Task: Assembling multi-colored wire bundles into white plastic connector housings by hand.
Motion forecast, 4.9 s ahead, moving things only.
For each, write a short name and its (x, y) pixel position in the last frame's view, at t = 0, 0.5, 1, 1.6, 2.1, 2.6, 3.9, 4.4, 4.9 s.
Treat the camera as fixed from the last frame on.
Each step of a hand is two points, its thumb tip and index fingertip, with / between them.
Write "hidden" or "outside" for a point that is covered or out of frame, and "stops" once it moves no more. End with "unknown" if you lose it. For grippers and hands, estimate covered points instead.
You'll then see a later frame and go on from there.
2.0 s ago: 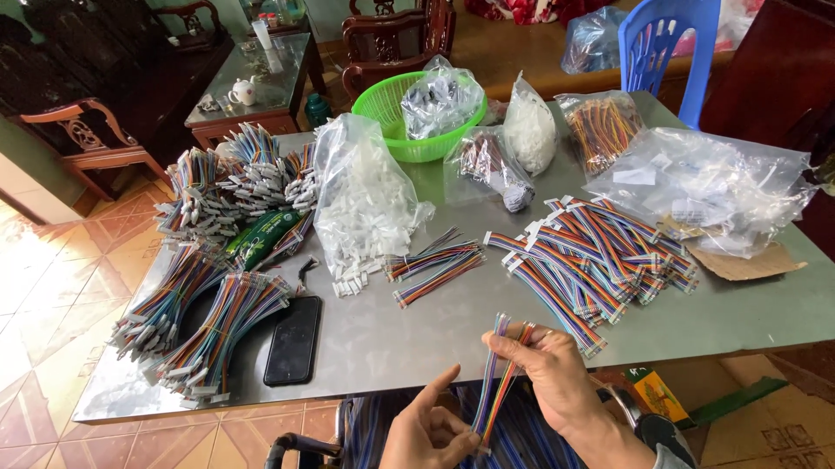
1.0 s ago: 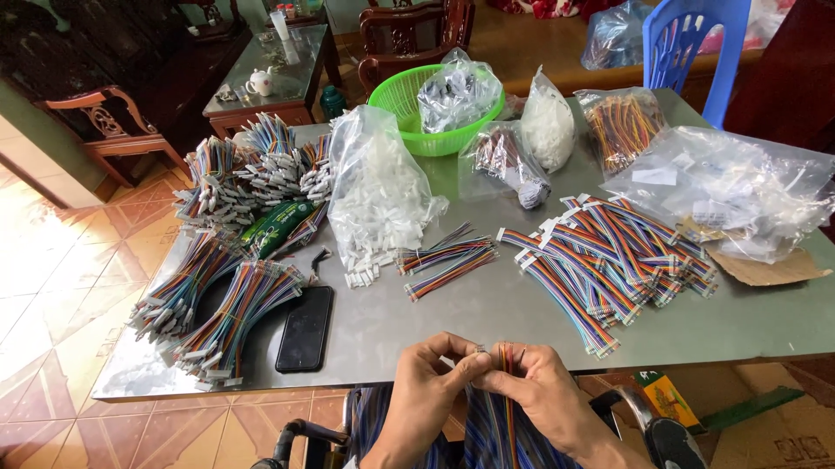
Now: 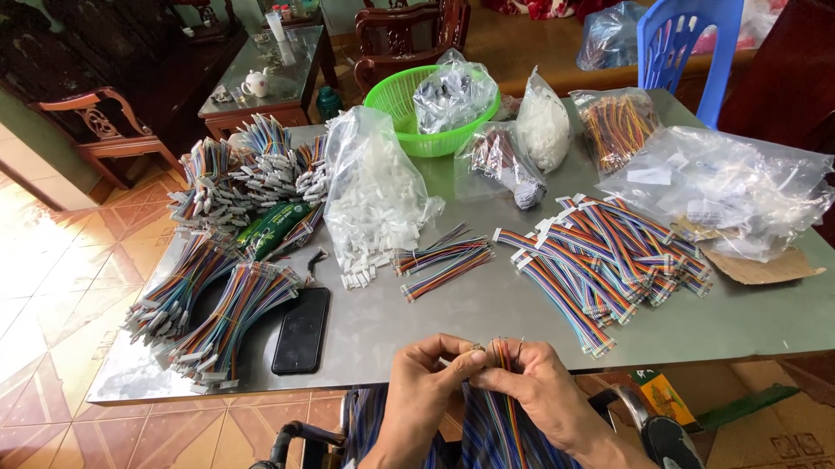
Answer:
multi-colored wire bundle: (504, 410) (492, 354) (518, 383) (524, 380) (511, 369) (489, 346) (489, 353) stops
white plastic connector housing: hidden hidden hidden (359, 309) (401, 323) (452, 340) (466, 346) (467, 352) (467, 354)
left hand: (485, 350)/(477, 363) (468, 338)/(458, 355) (363, 298)/(355, 266) (365, 313)/(357, 295) (431, 338)/(437, 331) (455, 339)/(461, 331) (459, 343)/(470, 329) (460, 353)/(473, 334) (462, 358)/(471, 340)
right hand: (470, 371)/(483, 381) (467, 355)/(473, 371) (485, 345)/(483, 353) (489, 343)/(486, 353) (481, 344)/(485, 362) (484, 347)/(474, 356) (479, 355)/(476, 366) (481, 358)/(499, 378) (479, 357)/(489, 380)

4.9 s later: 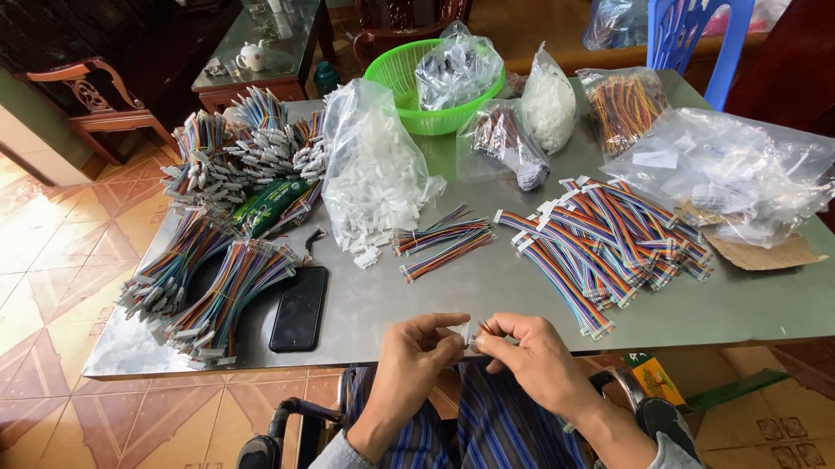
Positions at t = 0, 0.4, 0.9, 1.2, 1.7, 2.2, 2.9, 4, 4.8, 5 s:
multi-colored wire bundle: (492, 336) (497, 341) (499, 354) (490, 337) (485, 332) (485, 330) (475, 305) (495, 365) (502, 395) (499, 387)
white plastic connector housing: (466, 334) (465, 331) (464, 333) (464, 330) (470, 323) (470, 321) (466, 244) (471, 294) hidden hidden
left hand: (461, 337)/(471, 319) (460, 332)/(472, 318) (461, 332)/(472, 320) (457, 331)/(468, 318) (469, 325)/(473, 341) (467, 321)/(469, 339) (488, 367)/(478, 379) (486, 383)/(455, 341) (469, 339)/(457, 348) (469, 330)/(454, 344)
right hand: (478, 336)/(488, 359) (478, 345)/(488, 361) (476, 338)/(475, 352) (475, 339)/(473, 353) (472, 336)/(468, 349) (471, 333)/(465, 344) (471, 354)/(469, 355) (495, 322)/(494, 330) (471, 355)/(492, 373) (474, 345)/(465, 351)

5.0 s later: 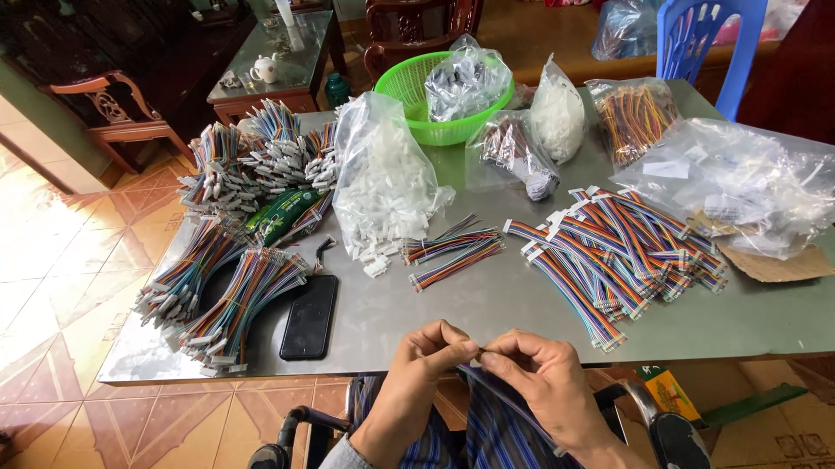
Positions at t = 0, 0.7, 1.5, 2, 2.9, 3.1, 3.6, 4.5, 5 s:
multi-colored wire bundle: (509, 400) (523, 404) (519, 408) (532, 406) (519, 405) (510, 390) (510, 401) (532, 409) (515, 410)
white plastic connector housing: hidden (469, 351) (474, 349) (479, 348) (470, 350) (467, 350) (466, 357) (463, 368) (474, 350)
left hand: (478, 342)/(464, 356) (466, 345)/(472, 335) (470, 343)/(468, 346) (474, 351)/(478, 340) (471, 354)/(474, 337) (480, 347)/(484, 343) (481, 342)/(483, 350) (467, 355)/(469, 346) (470, 347)/(466, 337)
right hand: (484, 358)/(474, 363) (492, 349)/(485, 361) (491, 354)/(490, 367) (493, 352)/(501, 373) (494, 351)/(497, 366) (494, 347)/(487, 359) (489, 350)/(487, 365) (496, 345)/(498, 361) (487, 358)/(492, 378)

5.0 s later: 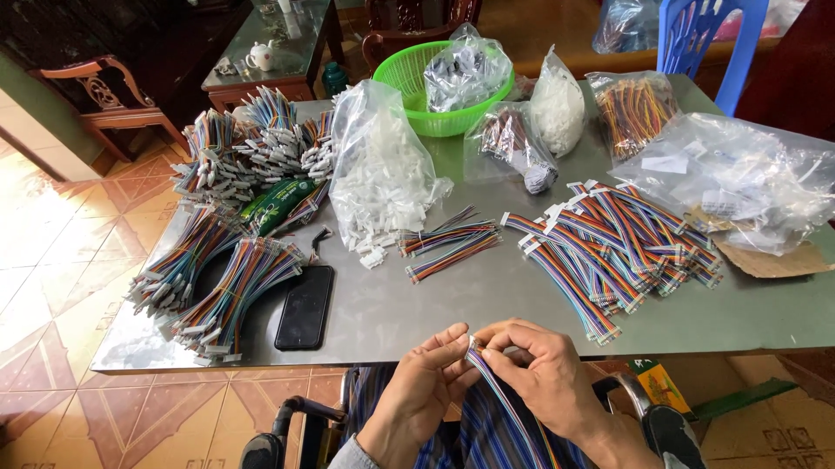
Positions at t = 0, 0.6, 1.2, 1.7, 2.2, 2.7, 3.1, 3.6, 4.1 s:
multi-colored wire bundle: (511, 403) (517, 401) (534, 401) (493, 362) (491, 357) (501, 362) (504, 362) (533, 387) (530, 386)
left hand: (467, 340)/(463, 330) (471, 338)/(471, 335) (478, 348)/(481, 334) stops
right hand: (484, 350)/(489, 370) (490, 349)/(499, 369) (495, 345)/(502, 367) (499, 346)/(504, 364) (494, 343)/(499, 359) (492, 342)/(489, 353) (494, 341)/(498, 356) (491, 345)/(489, 351) (490, 339)/(487, 354)

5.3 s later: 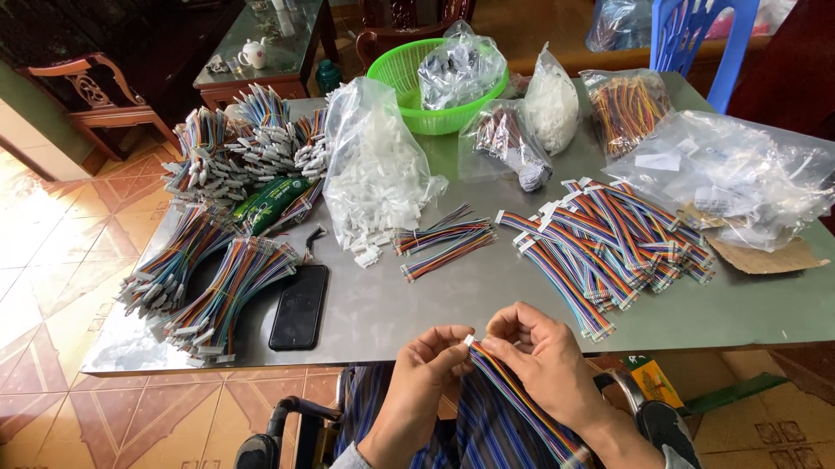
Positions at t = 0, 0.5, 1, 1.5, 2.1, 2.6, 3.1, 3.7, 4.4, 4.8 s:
right hand: (484, 340)/(488, 338) (487, 339)/(496, 316) (482, 347)/(494, 318) (482, 347)/(494, 307) (482, 349)/(498, 294) (481, 343)/(489, 352) (481, 347)/(491, 357) stops

